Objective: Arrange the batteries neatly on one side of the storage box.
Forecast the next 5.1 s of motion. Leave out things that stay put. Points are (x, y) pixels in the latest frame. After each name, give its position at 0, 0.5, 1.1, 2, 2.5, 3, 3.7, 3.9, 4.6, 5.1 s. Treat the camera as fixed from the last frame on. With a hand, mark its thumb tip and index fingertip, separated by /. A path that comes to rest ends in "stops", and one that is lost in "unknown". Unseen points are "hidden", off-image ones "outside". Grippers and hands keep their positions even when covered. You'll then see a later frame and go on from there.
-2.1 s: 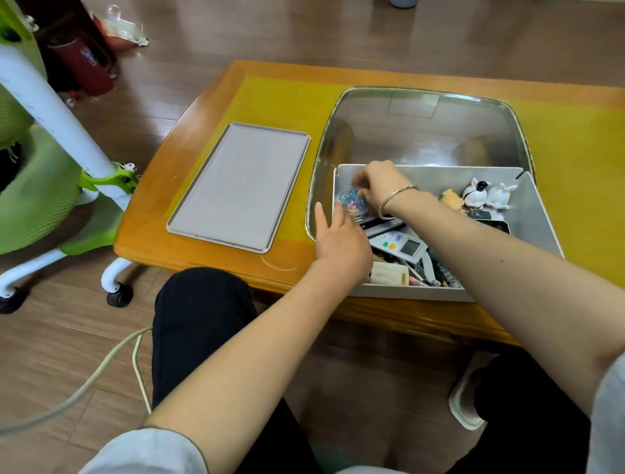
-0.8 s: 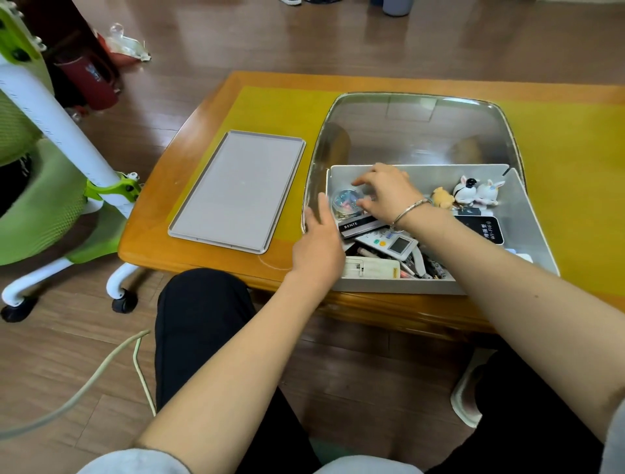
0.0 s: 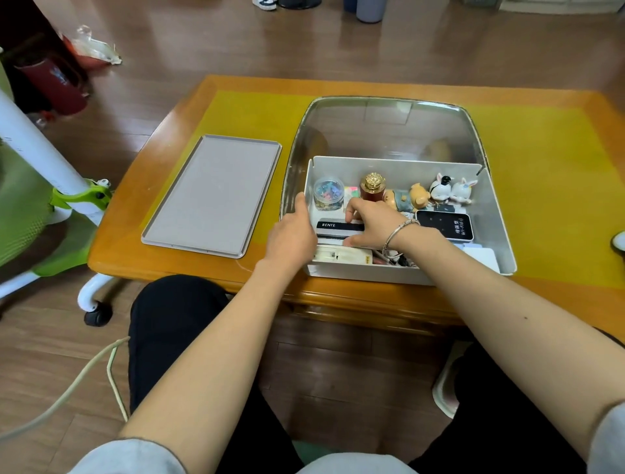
black and silver BENTE case: (340, 229) (350, 235) (448, 217) (421, 229) (426, 201) (463, 226) hidden hidden (440, 230) hidden
white remote control: (368, 234) (370, 229) (452, 197) (436, 212) (492, 209) (506, 182) (467, 203) (475, 209) stops
gray cylindrical gadget: hidden hidden (427, 244) (427, 244) (427, 244) (427, 244) (427, 244) (413, 233) (454, 191) (438, 209)
cream calculator: (342, 255) (342, 255) (342, 255) (342, 255) (342, 255) (342, 255) hidden hidden (364, 251) (405, 215)
left hand: (313, 230)/(301, 191) (308, 226)/(300, 190) (305, 220)/(298, 188) (414, 245)/(412, 201) (412, 213)/(411, 188) (453, 232)/(449, 207) (387, 225)/(392, 211) (381, 238)/(382, 219) (347, 262)/(353, 255) (385, 234)/(384, 212)
right hand: (342, 245)/(349, 221) (354, 242)/(350, 222) (452, 225)/(457, 209) (437, 219)/(428, 204) (484, 202)/(493, 193) (499, 188)/(493, 183) (434, 222)/(433, 213) (410, 259)/(415, 230) (453, 210)/(460, 200) (445, 209)/(434, 180)

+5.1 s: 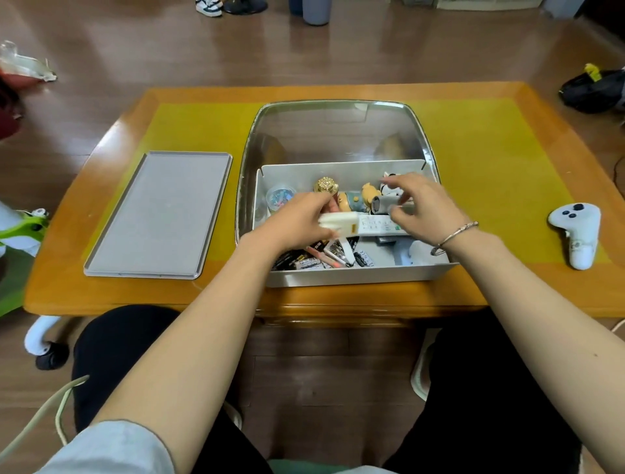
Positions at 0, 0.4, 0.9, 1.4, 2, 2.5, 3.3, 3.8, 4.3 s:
gray storage box: (351, 223) (351, 223) (351, 223) (351, 223) (356, 225) (357, 226) (358, 227) (365, 226) (366, 225)
cream calculator: (334, 224) (403, 179) (401, 202) (398, 207) stops
pink pen: (323, 257) (323, 257) (323, 257) (323, 257) (309, 259) (316, 222) (398, 219) (441, 217) (441, 217)
blue and white correction tape: (347, 251) (347, 251) (347, 251) (347, 251) (339, 240) (333, 230) (437, 189) stops
bunch of black pens: (298, 238) (298, 238) (298, 238) (298, 238) (298, 238) (298, 238) (298, 238) (298, 238) (293, 255)
left hand: (338, 237)/(335, 216) (355, 204)/(355, 175) (353, 231)/(360, 219) (277, 217)/(277, 190) (261, 227)/(251, 193) (262, 226)/(252, 194) (261, 225)/(252, 195) (271, 226)/(261, 198) (271, 225)/(261, 196)
right hand: (392, 207)/(379, 180) (421, 193)/(418, 177) (412, 205)/(414, 194) (346, 234)/(345, 219) (327, 266)/(330, 247) (326, 240)/(330, 236) (421, 203)/(440, 176) (366, 224)/(362, 215) (320, 247)/(302, 237)

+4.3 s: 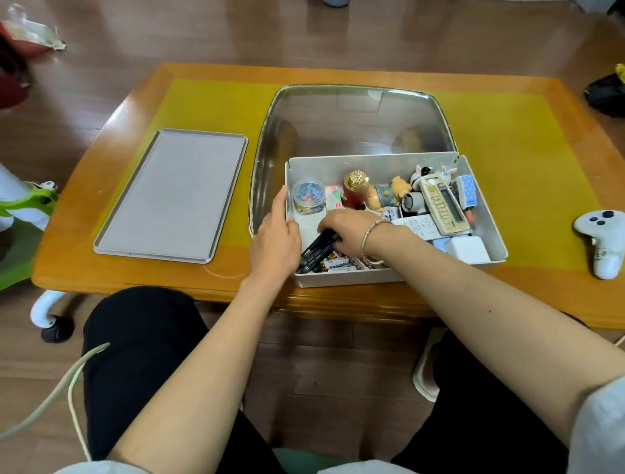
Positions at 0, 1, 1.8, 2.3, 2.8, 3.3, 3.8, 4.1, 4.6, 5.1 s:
bunch of black pens: (318, 247) (350, 197) (413, 205) (402, 218) (407, 213) (397, 149) (398, 161) (401, 168) (419, 167) (419, 167)
pair of gray pens: (318, 257) (318, 257) (342, 230) (376, 185) (392, 165) (383, 151) (380, 170) (387, 175) stops
left hand: (289, 213)/(281, 182) (318, 219)/(316, 186) (333, 237)/(325, 235) (370, 184)/(367, 189) (387, 177)/(385, 171) (319, 177)/(312, 161) (303, 205)/(286, 162) (300, 207)/(281, 165) (301, 211)/(284, 173) (297, 211)/(284, 173)
right hand: (337, 239)/(318, 227) (345, 207)/(354, 203) (389, 181)/(411, 205) (371, 204)/(402, 220) (379, 201)/(391, 198) (421, 151)/(418, 151) (416, 166)/(406, 154) (411, 178)/(406, 158) (362, 266)/(358, 235) (369, 227)/(364, 221)

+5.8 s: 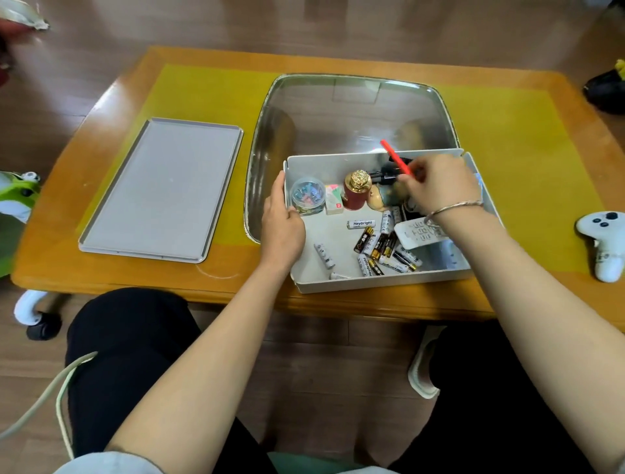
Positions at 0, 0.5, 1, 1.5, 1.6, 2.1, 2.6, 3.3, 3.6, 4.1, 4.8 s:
red pen: (399, 161) (443, 173) (445, 183) (460, 201) stops
black and gold battery: (332, 269) (332, 269) (332, 269) (332, 269) (332, 269) (332, 269) (332, 269) (332, 269) (296, 241) (303, 249) (303, 246)
white battery: (324, 256) (324, 256) (324, 256) (324, 256) (324, 256) (324, 256) (306, 258) (307, 271) stops
left hand: (292, 208)/(282, 169) (291, 206)/(281, 169) (298, 202)/(284, 172) (292, 206)/(282, 182) (291, 205)/(282, 181) (297, 211)/(289, 191) (299, 213)/(289, 193) stops
right hand: (398, 175)/(403, 172) (457, 187)/(464, 173) (452, 192)/(464, 190) (365, 209)/(374, 199) (333, 248)/(342, 232) (334, 267)/(343, 259) (300, 263)/(314, 245) (307, 253)/(314, 239) (298, 242)/(302, 229) (301, 259)/(307, 240) (306, 256)/(317, 242)

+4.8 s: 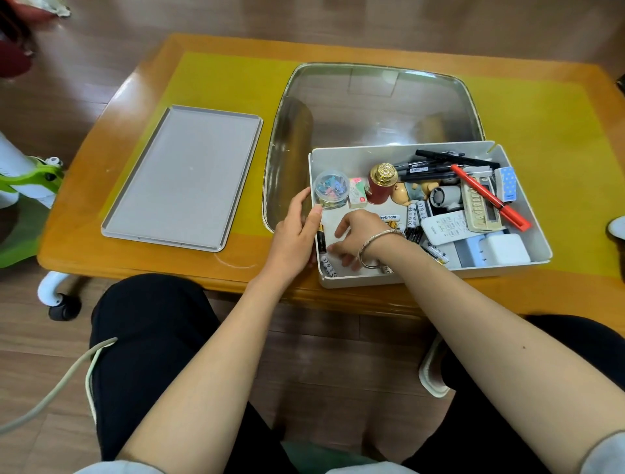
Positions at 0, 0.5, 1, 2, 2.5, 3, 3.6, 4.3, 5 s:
white battery: hidden hidden hidden hidden (346, 259) (334, 265) stops
black and gold battery: hidden hidden hidden (369, 248) (369, 248) (369, 248) (369, 248) (362, 238) (331, 239)
right hand: (324, 249)/(336, 236) (324, 268)/(323, 225) (323, 268)/(319, 222) (380, 259)/(384, 243) (339, 258)/(345, 240) (339, 270)/(338, 256) (347, 243)/(355, 234) (361, 248)/(371, 232) (332, 235)/(340, 217)

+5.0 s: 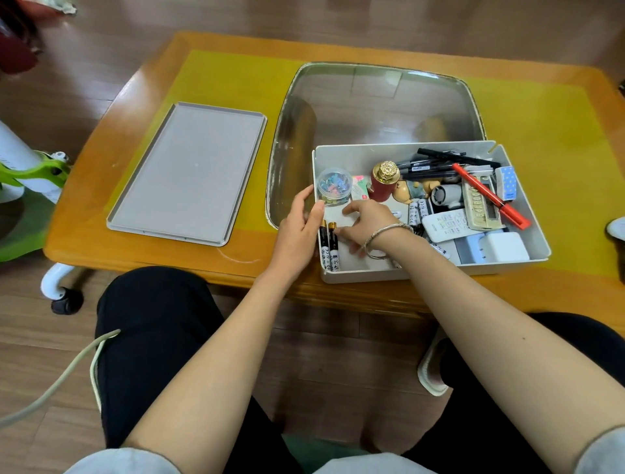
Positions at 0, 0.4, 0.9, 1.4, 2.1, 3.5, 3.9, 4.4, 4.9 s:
black and gold battery: hidden (389, 227) (389, 227) (389, 227) (352, 230) (340, 235) stops
white battery: hidden hidden hidden (396, 260) (396, 260) (344, 257) stops
right hand: (334, 231)/(342, 214) (332, 260)/(329, 217) (331, 259)/(324, 212) (394, 230)/(401, 227) (346, 229)/(353, 218) (338, 268)/(353, 249) (342, 265)/(344, 224) (381, 232)/(377, 214) (380, 221)/(376, 220)

